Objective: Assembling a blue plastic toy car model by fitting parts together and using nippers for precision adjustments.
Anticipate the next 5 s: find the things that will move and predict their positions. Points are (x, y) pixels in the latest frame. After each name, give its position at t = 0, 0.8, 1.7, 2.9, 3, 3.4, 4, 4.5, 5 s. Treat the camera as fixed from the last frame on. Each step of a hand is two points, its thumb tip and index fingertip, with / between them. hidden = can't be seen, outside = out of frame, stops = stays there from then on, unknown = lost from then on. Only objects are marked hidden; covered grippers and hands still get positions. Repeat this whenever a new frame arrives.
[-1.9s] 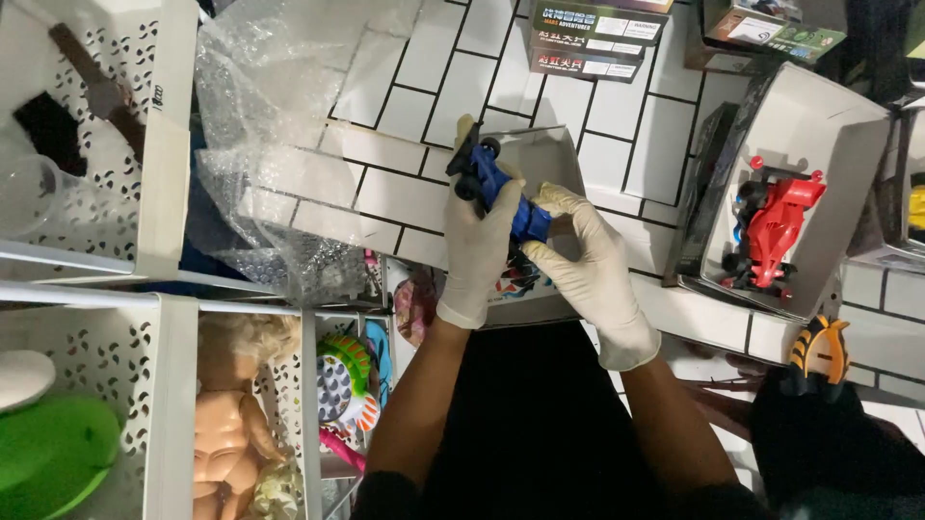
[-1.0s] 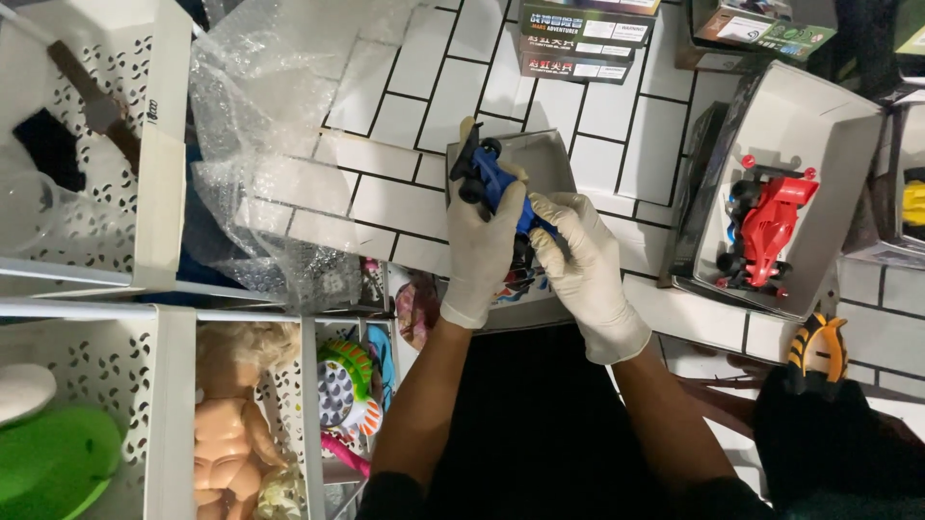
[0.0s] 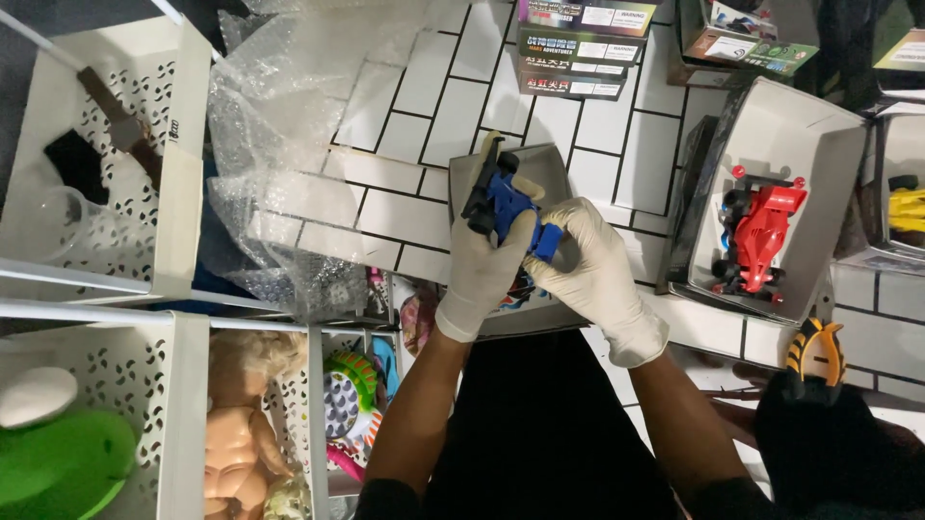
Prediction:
blue toy car body shell: (509, 207) (508, 201) (491, 208) (506, 213) (507, 213) (507, 207) (495, 212) (462, 206) (463, 211)
black toy car chassis: (490, 194) (492, 183) (471, 196) (486, 205) (484, 206) (481, 196) (471, 206) (451, 203) (451, 204)
small blue rear wing: (548, 241) (547, 237) (538, 227) (561, 227) (563, 226) (561, 227) (547, 236) (547, 263) (540, 250)
small black wheel with metal axle: (480, 221) (471, 210) (447, 225) (458, 232) (458, 234) (456, 221) (444, 235) (414, 234) (415, 224)
small black wheel: (507, 162) (509, 156) (483, 165) (495, 174) (493, 175) (485, 160) (474, 174) (435, 170) (441, 168)
left hand: (540, 209)/(532, 175) (542, 213)/(518, 167) (534, 217)/(511, 193) (557, 218)/(534, 215) (559, 217)/(534, 221) (548, 215)/(529, 220) (543, 220)/(513, 193) (506, 226)/(485, 219) (506, 216)/(487, 220)
right hand: (526, 245)/(541, 230) (526, 238)/(545, 215) (528, 242)/(562, 212) (536, 225)/(546, 236) (544, 225)/(554, 240) (551, 221)/(565, 238) (549, 221)/(553, 245) (539, 268)/(553, 264) (532, 251)/(545, 239)

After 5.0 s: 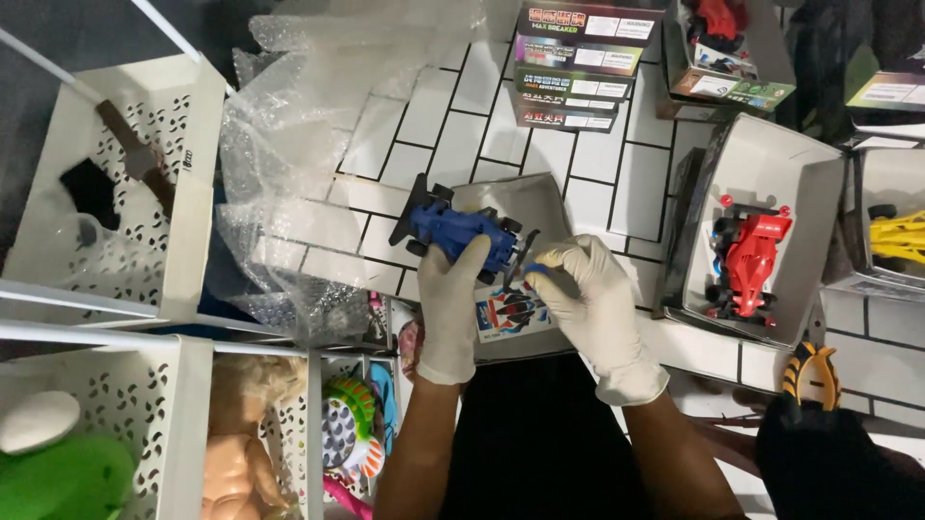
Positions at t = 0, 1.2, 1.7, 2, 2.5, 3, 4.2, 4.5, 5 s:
blue toy car body shell: (462, 234) (490, 246) (516, 255) (520, 256) (579, 244) (543, 263) (534, 274) stops
black toy car chassis: (451, 228) (476, 233) (501, 238) (500, 241) (496, 252) (453, 245) (514, 296) (510, 302) (510, 288)
small black wheel with metal axle: (416, 247) (448, 249) (477, 253) (479, 250) (480, 234) (423, 230) hidden hidden hidden
small black wheel: (441, 194) (481, 201) (508, 208) (507, 205) (518, 239) (474, 215) (536, 269) (557, 258) hidden
left hand: (503, 239)/(485, 243) (531, 248)/(510, 246) (533, 266)/(507, 231) (495, 244)/(486, 208) (517, 266)/(505, 247) (458, 260)/(456, 249) (518, 281)/(516, 264) (501, 276)/(502, 272) (506, 272)/(498, 271)
right hand: (529, 273)/(541, 261) (523, 290)/(533, 237) (522, 295)/(533, 235) (518, 285)/(535, 234) (575, 276)/(588, 244) (544, 292)/(564, 253) (518, 278)/(523, 272) (548, 253)/(549, 251) (509, 271)/(513, 268)

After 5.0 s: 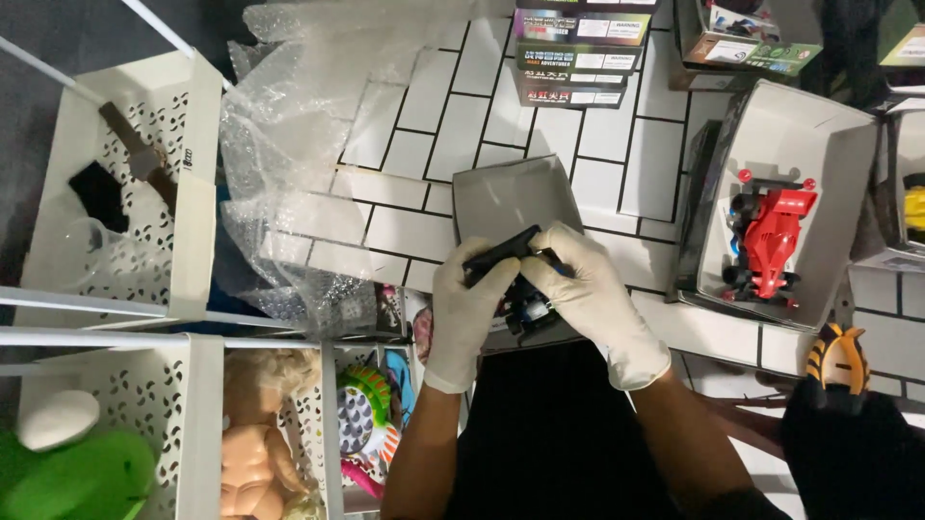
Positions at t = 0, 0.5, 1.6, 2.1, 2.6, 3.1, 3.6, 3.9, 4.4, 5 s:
black toy car chassis: (517, 277) (511, 271) (499, 257) stops
small black wheel with metal axle: hidden (444, 264) (491, 280) (532, 270) (544, 269) (539, 275) (544, 268) (563, 263) (523, 280) (525, 283)
small black rubber tire: hidden hidden hidden hidden hidden hidden hidden (564, 269) (565, 256) (549, 234)
left hand: (514, 260)/(505, 259) (456, 254)/(471, 229) (491, 280)/(506, 263) (530, 278)/(524, 265) (544, 279)/(538, 270) (534, 286)/(528, 277) (538, 279)/(536, 268) (561, 274)/(556, 266) (517, 278)/(517, 252) (512, 279)/(518, 261)
right hand: (516, 260)/(521, 256) (507, 243)/(512, 250) (533, 262)/(533, 237) (534, 272)/(540, 253) (549, 271)/(556, 256) (545, 278)/(546, 263) (549, 268)/(549, 262) (565, 262)/(572, 255) (576, 243)/(567, 240) (535, 278)/(532, 282)

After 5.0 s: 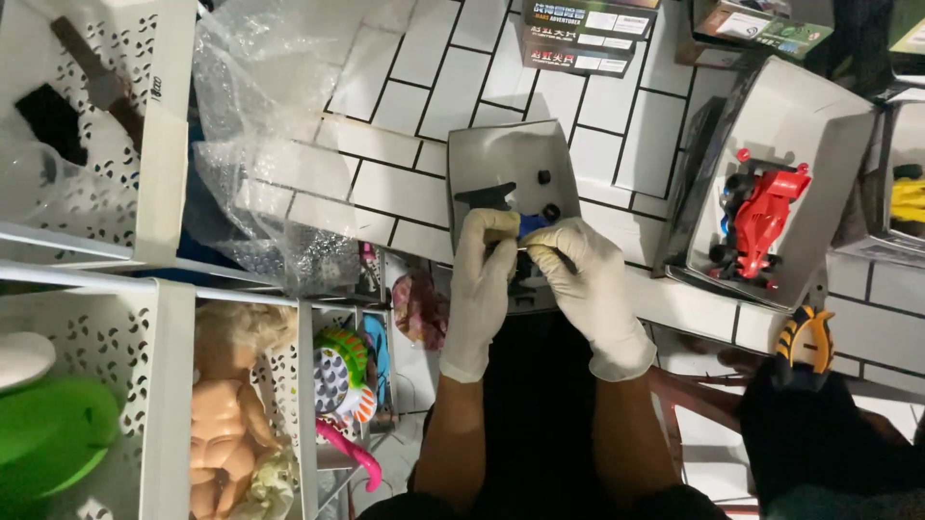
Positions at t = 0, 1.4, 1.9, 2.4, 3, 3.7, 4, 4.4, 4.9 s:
small black wheel with metal axle: (520, 246) hidden (539, 238) (539, 237) (550, 229) (558, 227) (495, 215) hidden hidden
left hand: (508, 241)/(515, 222) (516, 232)/(527, 199) (532, 248)/(531, 238) (533, 249)/(526, 242) (543, 240)/(536, 236) (561, 242)/(553, 237) (489, 226)/(489, 218) (481, 231)/(470, 225) (487, 236)/(486, 218)
right hand: (529, 242)/(527, 246) (522, 249)/(524, 233) (543, 236)/(548, 227) (542, 236)/(548, 227) (550, 230)/(558, 226) (562, 224)/(565, 226) (580, 209)/(561, 200) (523, 253)/(522, 238) (524, 253)/(525, 239)

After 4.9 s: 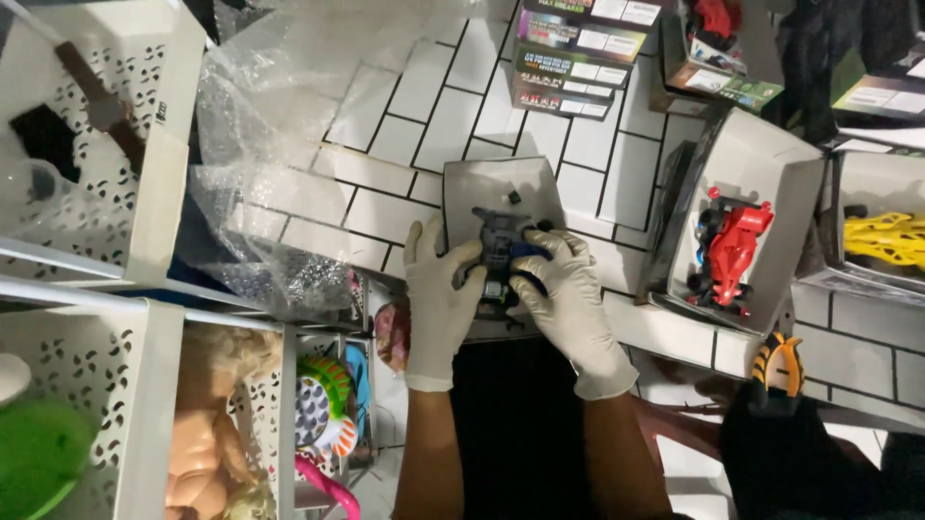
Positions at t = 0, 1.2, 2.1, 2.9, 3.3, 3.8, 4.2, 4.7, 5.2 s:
black toy car chassis: (499, 257) (543, 253) (536, 252) (531, 254) (526, 260) (461, 212) (455, 177) (473, 184) (517, 277)
left hand: (481, 265)/(479, 248) (511, 269)/(516, 239) (508, 271)/(510, 237) (514, 266)/(511, 232) (509, 260)/(509, 226) (465, 254)/(447, 212) (472, 242)/(457, 213) (505, 260)/(488, 225) (522, 300)/(515, 268)
right hand: (515, 282)/(515, 269) (518, 274)/(525, 259) (511, 270)/(519, 259) (518, 265)/(523, 255) (523, 263)/(530, 248) (548, 250)/(535, 225) (506, 275)/(509, 220) (517, 264)/(528, 211) (530, 298)/(533, 278)

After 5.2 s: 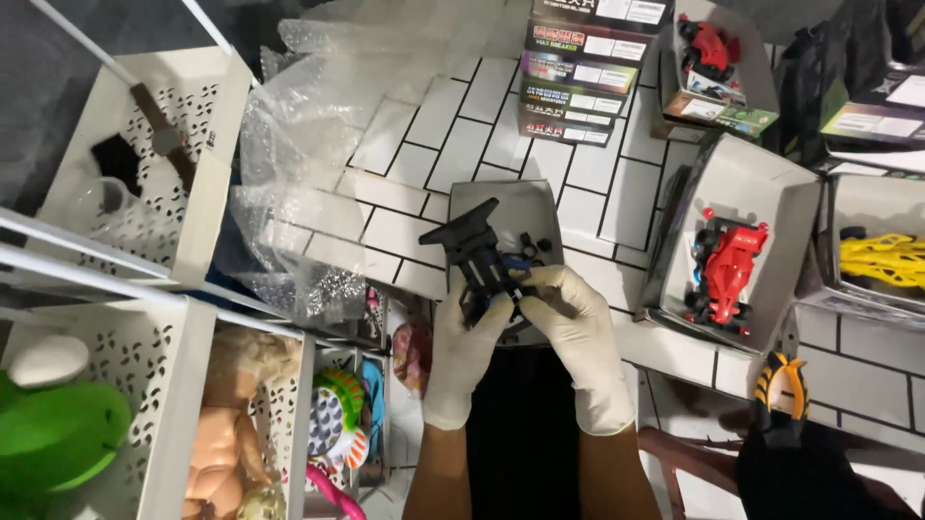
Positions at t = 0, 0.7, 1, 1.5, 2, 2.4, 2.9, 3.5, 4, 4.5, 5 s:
black toy car chassis: (481, 263) (468, 259) (479, 242) (498, 235) (493, 228) (475, 242) (507, 222) (504, 246) (507, 262) (498, 254) (490, 242)
left hand: (509, 301)/(504, 273) (498, 287)/(491, 265) (496, 292)/(490, 271) (493, 294)/(498, 274) (452, 270)/(465, 243) (468, 269)/(472, 280) (476, 242)/(490, 222) (484, 256)/(476, 258) (486, 262)/(469, 273) (489, 259)/(466, 259) (550, 290)/(556, 253)
right hand: (517, 301)/(519, 281) (515, 287)/(506, 280) (524, 274)/(512, 268) (528, 263)/(524, 261) (525, 258)/(515, 260) (509, 277)/(506, 262) (546, 252)/(539, 243) (573, 239)/(559, 232) (578, 233)/(563, 227) (586, 229)/(571, 226) (567, 253)/(536, 212)

